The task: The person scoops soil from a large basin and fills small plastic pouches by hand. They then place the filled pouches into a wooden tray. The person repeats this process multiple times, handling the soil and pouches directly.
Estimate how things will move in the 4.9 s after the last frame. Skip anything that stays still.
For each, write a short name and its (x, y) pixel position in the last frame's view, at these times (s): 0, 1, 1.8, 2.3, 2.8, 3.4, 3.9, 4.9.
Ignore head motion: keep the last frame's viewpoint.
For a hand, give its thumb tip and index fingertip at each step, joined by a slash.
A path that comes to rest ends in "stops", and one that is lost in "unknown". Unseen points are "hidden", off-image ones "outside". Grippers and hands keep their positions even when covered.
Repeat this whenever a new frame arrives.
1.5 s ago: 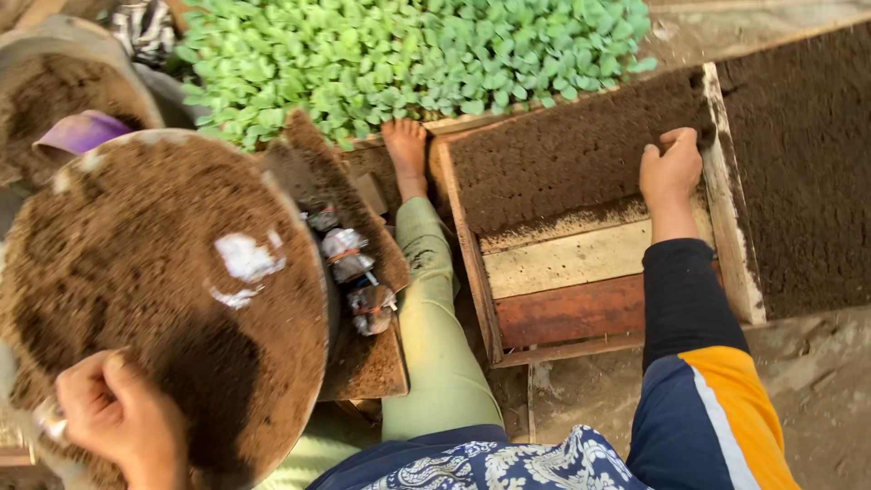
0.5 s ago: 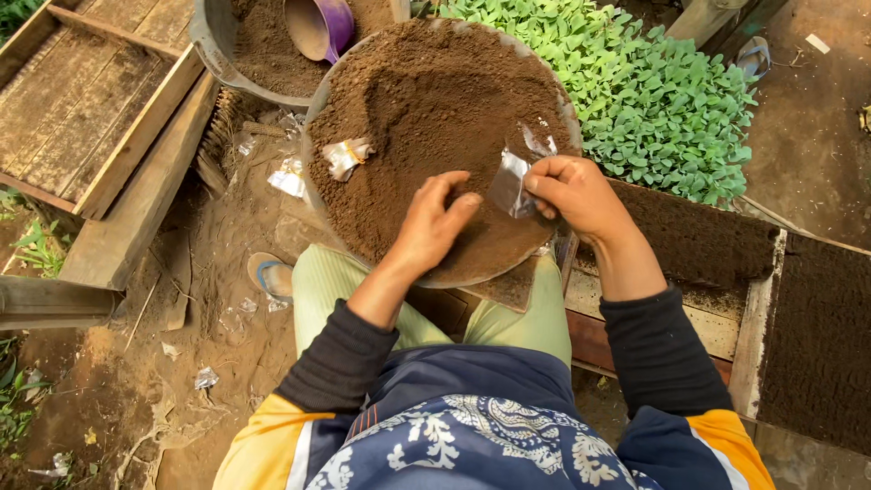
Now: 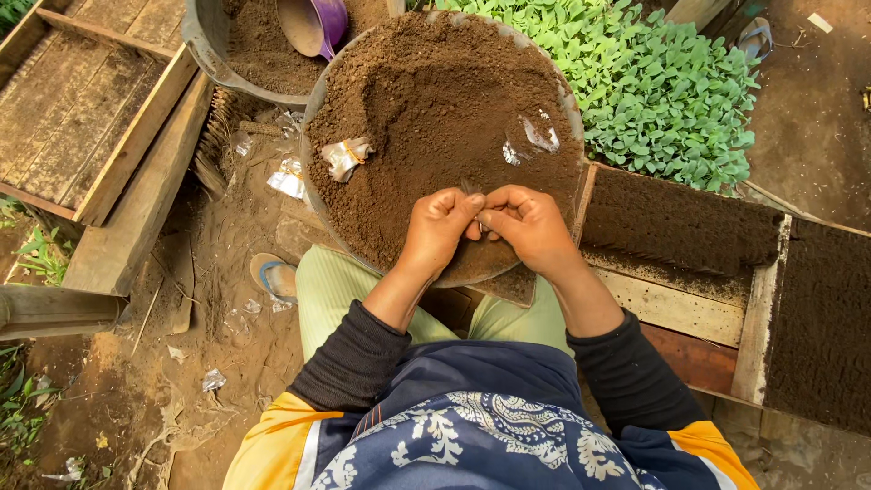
small clear plastic pouch: (475, 207) (393, 176) (381, 173) (389, 170) (448, 178) (462, 194) (439, 200) (440, 191)
left hand: (480, 194)/(481, 215) (369, 155)/(385, 146) (349, 150)/(363, 139) (356, 148)/(375, 140) (442, 196)/(451, 184) (455, 192)/(463, 170) (412, 155)/(442, 173) (395, 142)/(427, 156)
right hand: (482, 216)/(482, 203) (409, 173)/(404, 164) (461, 166)/(437, 152) (423, 207)/(413, 175) (450, 111)/(454, 88) (485, 189)/(470, 168) (471, 207)/(463, 187) (453, 154)/(472, 138)

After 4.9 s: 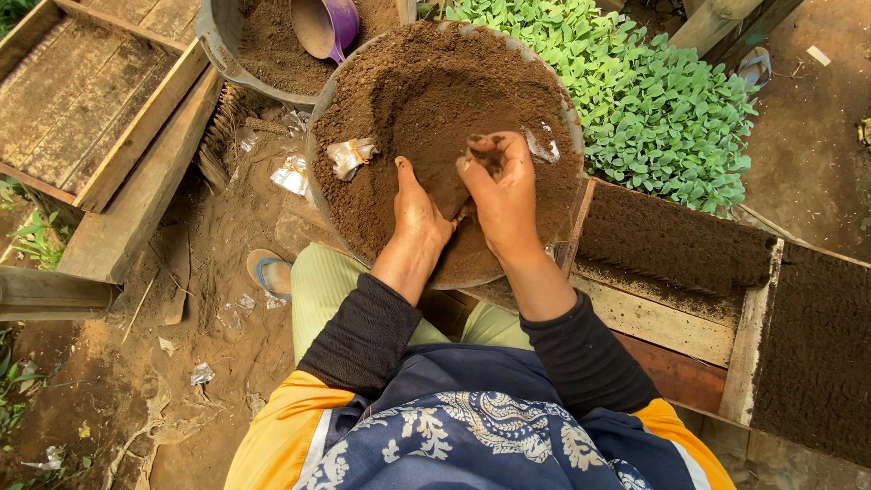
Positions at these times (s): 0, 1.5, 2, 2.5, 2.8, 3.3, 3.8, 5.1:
small clear plastic pouch: (444, 196) (788, 271) hidden hidden hidden hidden hidden hidden
small clear plastic pouch: hidden (510, 150) (533, 147) (512, 191) (501, 222) (481, 226) (404, 205) (466, 208)
left hand: (403, 145)/(433, 160) (506, 141)/(495, 144) (466, 181)/(474, 197) (475, 205)/(470, 188) (487, 223)/(487, 226) (477, 230)/(478, 223) (384, 196)/(376, 184) (456, 215)/(471, 192)
right hand: (460, 159)/(479, 144) (759, 269)/(764, 259) (559, 166)/(557, 158) (534, 189)/(534, 186) (522, 211)/(522, 204) (494, 239)/(488, 225) (431, 215)/(428, 198) (488, 227)/(471, 224)

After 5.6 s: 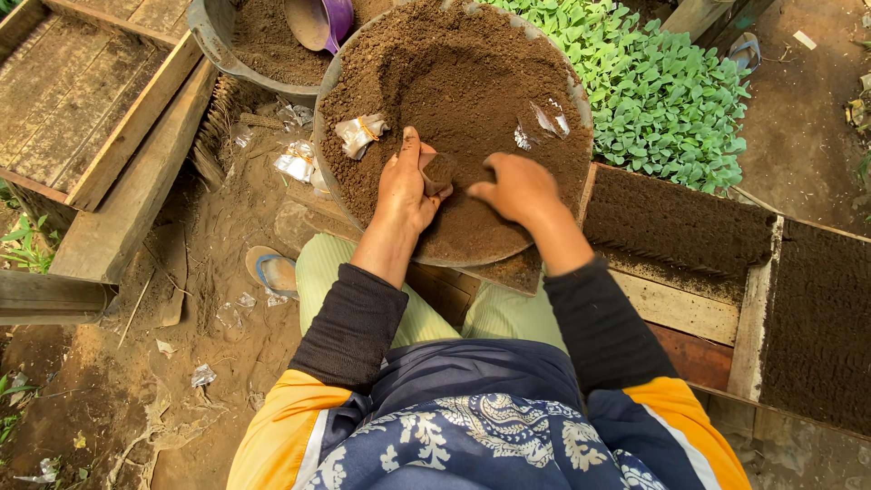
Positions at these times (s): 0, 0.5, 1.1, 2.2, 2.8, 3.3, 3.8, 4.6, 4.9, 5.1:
small clear plastic pouch: (437, 173) (454, 182) (538, 171) (760, 266) hidden hidden hidden hidden hidden hidden
small clear plastic pouch: hidden hidden hidden (546, 118) (546, 118) (560, 128) (538, 213) (505, 199) (464, 157) (434, 166)
left hand: (407, 131)/(433, 155) (408, 153)/(446, 170) (461, 150)/(488, 162) (549, 236)/(522, 194) (568, 236)/(558, 201) (552, 231)/(543, 215) (520, 204)/(519, 215) (502, 186)/(510, 182) (434, 143)/(435, 134) (409, 138)/(425, 131)
right hand: (473, 191)/(480, 165) (478, 113)/(497, 97) (548, 181)/(561, 170) (749, 279)/(748, 275) (610, 126)/(606, 120) (566, 149)/(570, 148) (553, 191)/(551, 186) (504, 211)/(501, 202) (444, 184)/(446, 175) (436, 189)/(432, 174)

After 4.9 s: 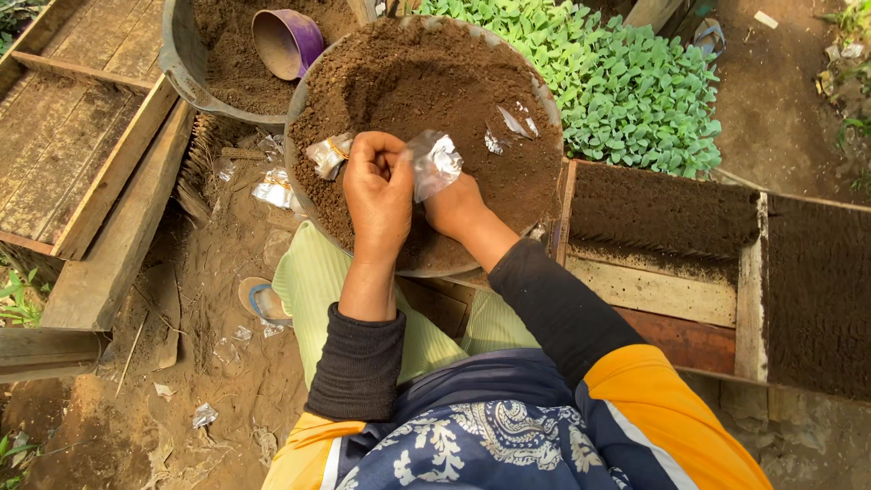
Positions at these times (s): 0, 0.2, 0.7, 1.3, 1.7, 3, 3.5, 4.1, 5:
small clear plastic pouch: (434, 163) (406, 175) (450, 191) (452, 191) (425, 187) (473, 175) (717, 245) (743, 258) hidden
left hand: (404, 153)/(403, 144) (379, 151)/(393, 142) (443, 199)/(445, 189) (442, 195)/(458, 175) (391, 148)/(422, 164) (406, 160)/(449, 162) (570, 230)/(546, 177) (597, 160)/(590, 153) (551, 223)/(551, 198)
right hand: (423, 193)/(425, 184) (416, 199)/(412, 184) (462, 129)/(480, 117) (468, 212)/(458, 203) (458, 186)/(451, 159) (483, 179)/(494, 162) (715, 240)/(724, 238) (730, 267)/(731, 262) (560, 140)/(558, 140)

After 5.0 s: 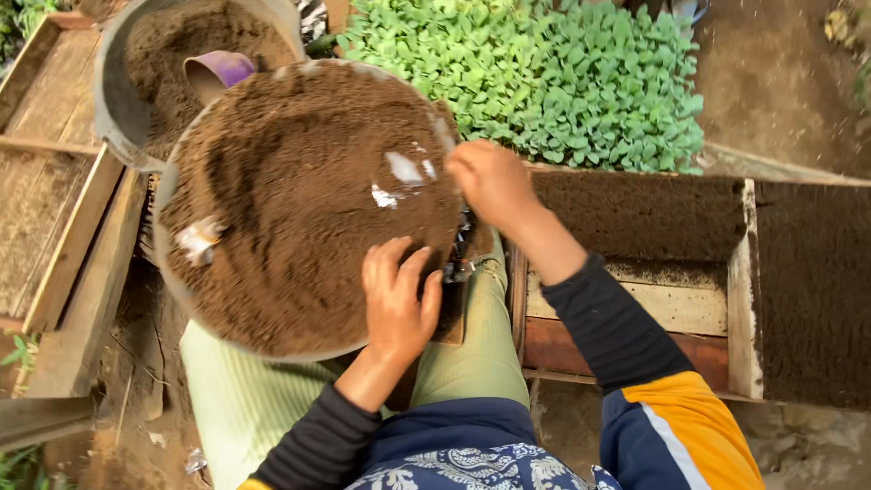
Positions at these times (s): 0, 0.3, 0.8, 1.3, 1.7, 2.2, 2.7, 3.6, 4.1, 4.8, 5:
small clear plastic pouch: (403, 167) (393, 170) (358, 266) (304, 275) (285, 261) (236, 290) (336, 253) (289, 274) (272, 263) (303, 253) (284, 244)
left hand: (435, 274)/(426, 250) (360, 287)/(357, 271) (343, 287)/(350, 279) (290, 274)/(308, 278) (239, 280)/(241, 276) (198, 274)/(214, 268) (323, 265)/(323, 243) (241, 244)/(277, 249) (216, 234)/(257, 246) (232, 231)/(282, 226) (228, 238)/(280, 230)
right hand: (450, 172)/(451, 170) (399, 198)/(405, 191) (363, 262)/(364, 259) (309, 308)/(294, 279) (297, 243)/(304, 232) (287, 240)/(302, 219) (274, 213)/(285, 189) (281, 288)/(268, 262) (274, 240)/(282, 216) (207, 235)/(215, 218) (253, 277)/(269, 243)

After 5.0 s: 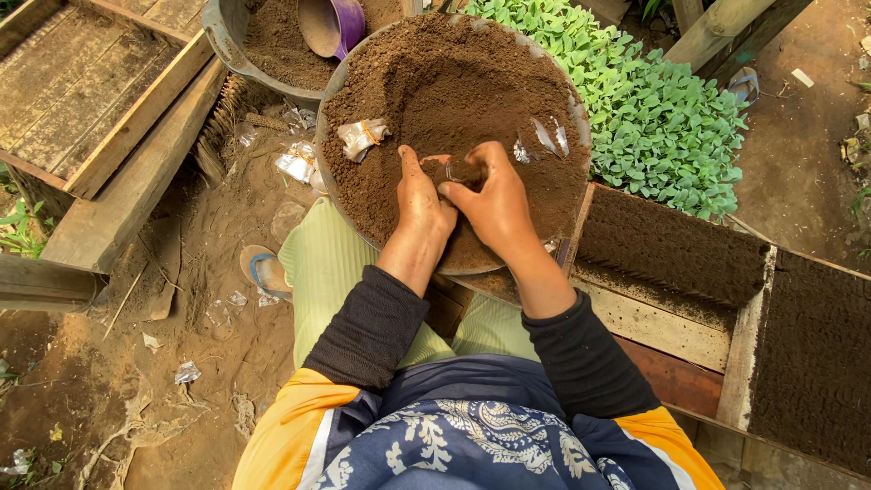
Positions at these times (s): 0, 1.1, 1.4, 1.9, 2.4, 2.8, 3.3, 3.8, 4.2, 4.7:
small clear plastic pouch: (456, 170) (761, 311) (751, 302) (760, 304) hidden hidden hidden hidden hidden hidden
small clear plastic pouch: hidden (539, 139) (539, 139) (539, 139) (539, 139) (539, 143) (501, 188) (474, 190) (468, 195) (472, 202)
left hand: (402, 150)/(445, 159) (588, 213)/(576, 200) (553, 155)/(560, 165) (579, 157)/(579, 162) (520, 155)/(520, 141) (425, 143)/(429, 141) (486, 207)/(482, 190) (471, 195)/(475, 198) (465, 188)/(471, 208) (470, 199)/(474, 180)
right hand: (447, 185)/(472, 160) (764, 321)/(770, 316) (750, 314)/(754, 309) (749, 316)/(758, 307) (682, 237)/(685, 229) (544, 169)/(547, 167) (516, 190)/(515, 189) (524, 188)/(523, 184) (470, 210)/(468, 206) (480, 208)/(477, 201)

